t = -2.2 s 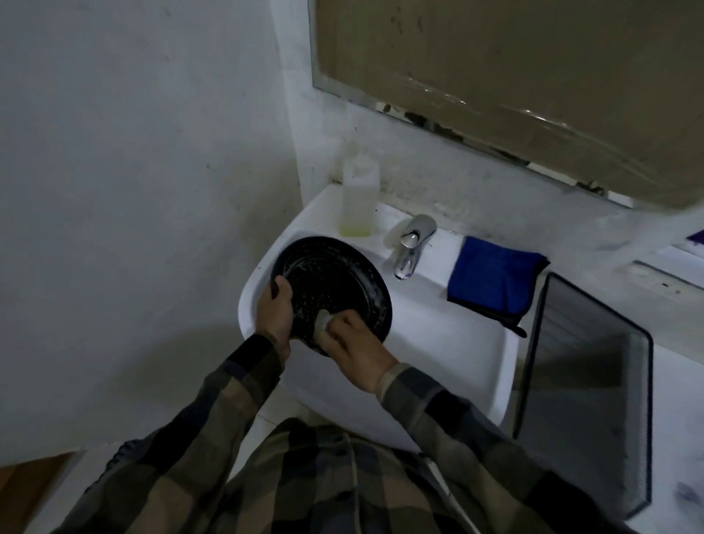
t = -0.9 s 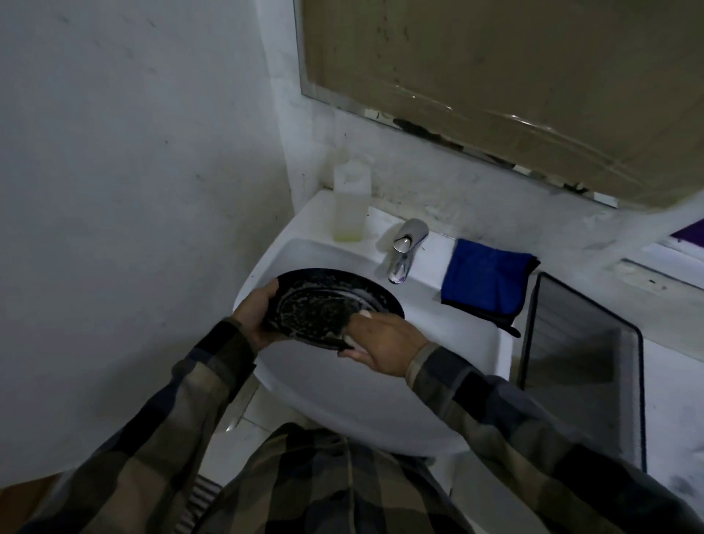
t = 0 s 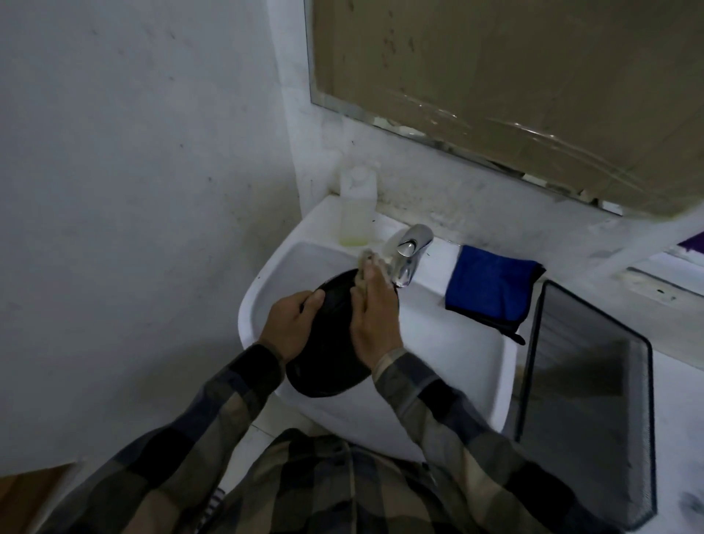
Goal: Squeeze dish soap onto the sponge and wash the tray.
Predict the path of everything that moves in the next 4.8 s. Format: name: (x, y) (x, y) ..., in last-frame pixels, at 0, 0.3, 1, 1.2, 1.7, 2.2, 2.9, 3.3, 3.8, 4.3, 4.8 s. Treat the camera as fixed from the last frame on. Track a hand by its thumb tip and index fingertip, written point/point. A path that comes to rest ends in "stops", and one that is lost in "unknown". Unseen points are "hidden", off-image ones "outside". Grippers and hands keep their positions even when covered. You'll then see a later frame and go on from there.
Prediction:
round black tray: (336, 334) (340, 334) (324, 327) (314, 334) (351, 323) (328, 325) (341, 342) (330, 318) (324, 311) (341, 328) (342, 313)
yellow sponge: (371, 265) (329, 275) (300, 277) (348, 266) (322, 276) hidden hidden (334, 312) hidden hidden hidden
left hand: (321, 290)/(324, 315) (313, 296)/(329, 299) (291, 289)/(307, 297) (293, 296)/(302, 313) (312, 284)/(329, 289) (285, 288)/(300, 289) (305, 293)/(323, 298) (294, 284)/(311, 287) (283, 270)/(295, 273) (318, 275)/(335, 288) (312, 274)/(330, 281)
right hand: (356, 285)/(363, 260) (326, 291)/(329, 286) (303, 282)/(295, 266) (347, 267)/(344, 247) (313, 278)/(302, 271) (379, 301)/(373, 291) (356, 278)/(344, 274) (330, 321)/(328, 297) (374, 307)/(370, 297) (370, 285)/(371, 268) (319, 311)/(313, 281)

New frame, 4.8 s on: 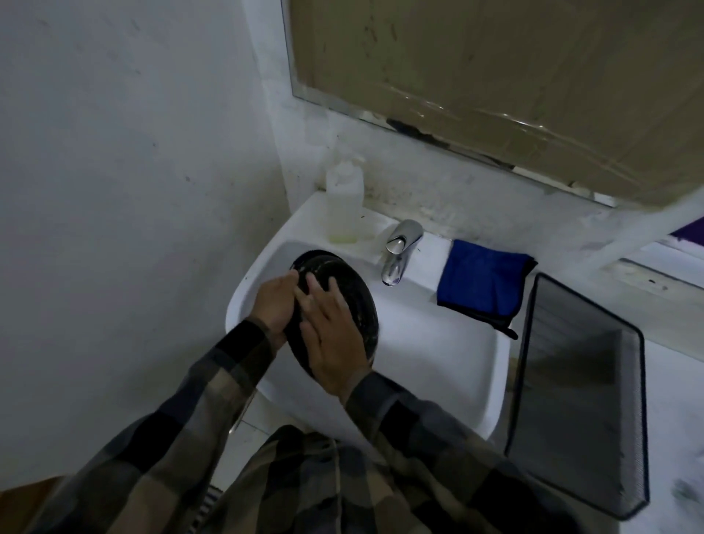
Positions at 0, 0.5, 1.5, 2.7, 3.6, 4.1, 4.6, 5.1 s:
round black tray: (331, 314) (311, 340) (317, 333) (299, 345) (333, 324) (304, 330) (313, 331) (322, 333)
yellow sponge: hidden hidden (341, 261) (361, 301) (305, 253) (363, 275) (386, 302) (360, 262)
left hand: (299, 275)/(317, 281) (281, 283)/(296, 294) (297, 267)/(310, 278) (256, 303)/(262, 304) (297, 273)/(318, 276) (269, 279)/(290, 292) (267, 290)/(272, 296) (311, 267)/(325, 269)
right hand: (305, 314)/(299, 282) (351, 265)/(350, 286) (324, 281)/(330, 253) (369, 299)/(360, 305) (300, 267)/(299, 255) (362, 278)/(348, 270) (397, 291)/(387, 301) (350, 270)/(338, 260)

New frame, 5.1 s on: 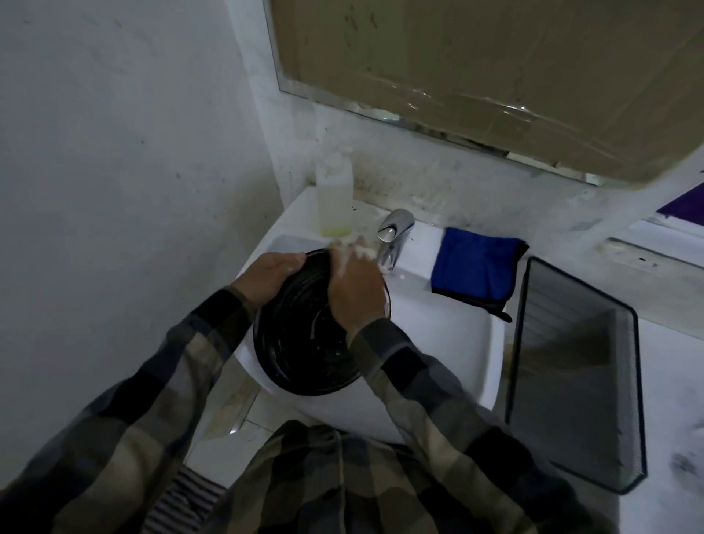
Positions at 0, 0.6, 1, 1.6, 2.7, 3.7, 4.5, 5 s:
round black tray: (317, 323) (299, 318) (309, 302) (305, 268) (314, 294) (324, 311) (310, 289) (307, 319)
yellow sponge: (352, 251) (355, 246) (372, 248) (283, 273) (313, 234) (280, 274) (390, 288) (352, 271)
left hand: (304, 258)/(318, 259) (284, 252)/(289, 277) (273, 244)/(287, 264) (242, 239)/(268, 244) (264, 242)/(285, 254) (272, 271)/(289, 269) (230, 272)/(249, 276) (285, 248)/(283, 271)
right hand: (342, 259)/(330, 250) (348, 256)/(350, 236) (368, 252)/(360, 241) (272, 291)/(264, 256) (296, 241)/(293, 218) (267, 288)/(260, 256) (394, 273)/(376, 288) (338, 272)/(335, 262)

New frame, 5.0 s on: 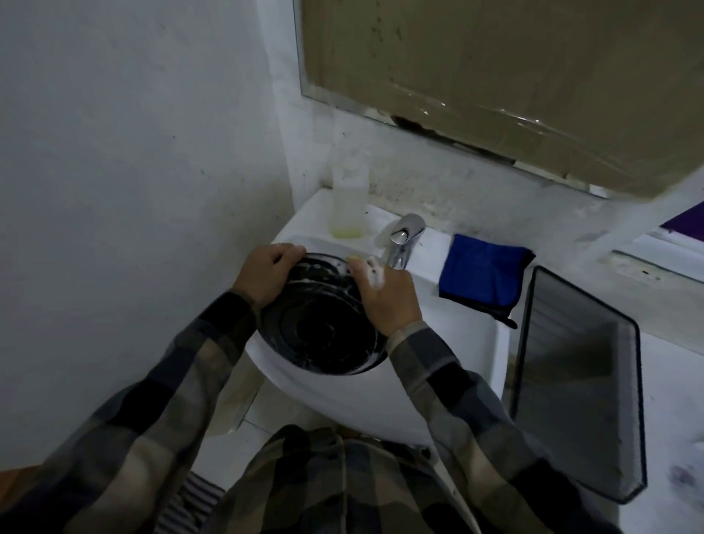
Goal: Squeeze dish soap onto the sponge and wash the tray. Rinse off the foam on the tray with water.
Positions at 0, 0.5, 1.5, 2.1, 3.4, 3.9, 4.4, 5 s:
round black tray: (321, 315) (329, 308) (313, 309) (335, 316) (367, 320) (353, 310) (337, 303) (342, 297)
yellow sponge: (367, 270) (384, 288) (428, 296) (429, 248) hidden (429, 255) stops
left hand: (303, 245)/(301, 267) (277, 253)/(293, 269) (270, 296)/(271, 274) (285, 296)/(295, 293) (322, 304)/(328, 300) (313, 297)/(318, 294) (297, 281)/(304, 277) (301, 284)/(305, 275)
right hand: (354, 270)/(350, 261) (361, 300)/(370, 289) (424, 296)/(423, 295) (431, 245)/(446, 244) (415, 219)/(411, 210) (356, 332)/(377, 300) (335, 324)/(354, 288) (341, 304)/(365, 272)

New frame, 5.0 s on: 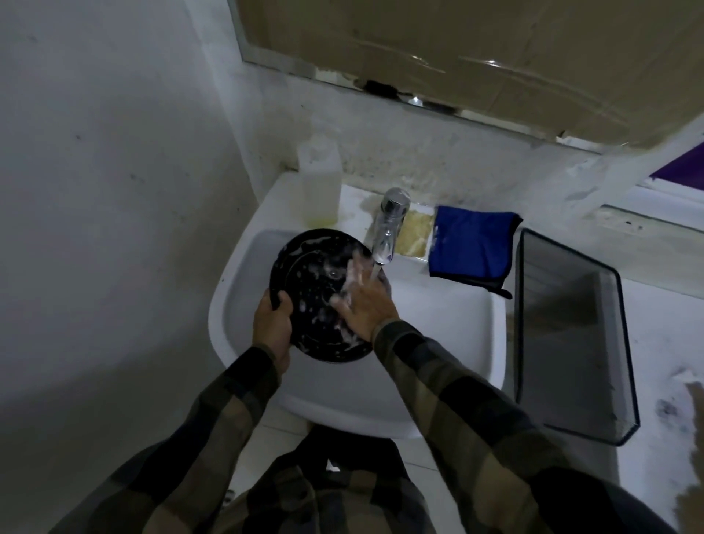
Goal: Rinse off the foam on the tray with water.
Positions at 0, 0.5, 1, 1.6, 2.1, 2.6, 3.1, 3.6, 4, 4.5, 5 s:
round black tray: (329, 295) (329, 300) (326, 302) (349, 295) (357, 302) (369, 305) (374, 322) (375, 312) (347, 301) (357, 298) (343, 295)
left hand: (281, 289)/(283, 276) (285, 295)/(286, 284) (273, 293)/(279, 289) (367, 329)/(355, 282) (360, 327)/(364, 280) (361, 298)/(358, 257) (360, 303)/(359, 266) (342, 292)/(326, 253) (301, 282)/(307, 285) (301, 278)/(307, 284) (290, 269)/(297, 277)
right hand: (328, 302)/(348, 261) (334, 310)/(346, 275) (374, 314)/(374, 305) (392, 321)/(386, 293) (404, 322)/(397, 296) (415, 318)/(406, 299) (427, 327)/(414, 315) (429, 320)/(414, 302) (366, 316)/(389, 274) (316, 302)/(327, 261) (340, 315)/(343, 277)

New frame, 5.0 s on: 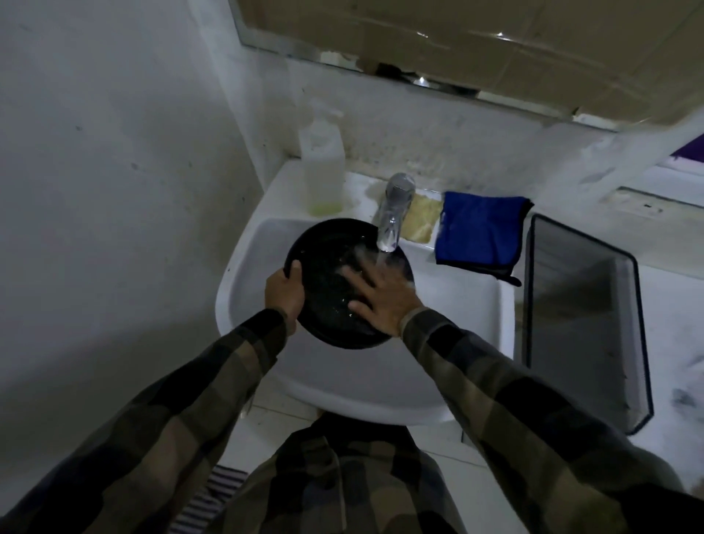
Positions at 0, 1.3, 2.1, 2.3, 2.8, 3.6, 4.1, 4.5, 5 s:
round black tray: (349, 283) (352, 290) (356, 295) (349, 288) (344, 300) (364, 302) (376, 313) (391, 310) (383, 294)
left hand: (295, 258)/(302, 266) (298, 254)/(307, 268) (301, 257)/(311, 273) (295, 253)/(306, 266) (343, 275)/(318, 259) (315, 273)/(326, 280) (335, 269)/(344, 268) (359, 265)/(367, 269) (342, 265)/(345, 264)
right hand: (345, 303)/(348, 265) (362, 306)/(380, 269) (366, 306)/(377, 272) (359, 350)/(354, 322) (378, 295)/(375, 303) (423, 299)/(421, 301) (335, 283)/(342, 253) (358, 293)/(358, 262) (384, 327)/(371, 297)

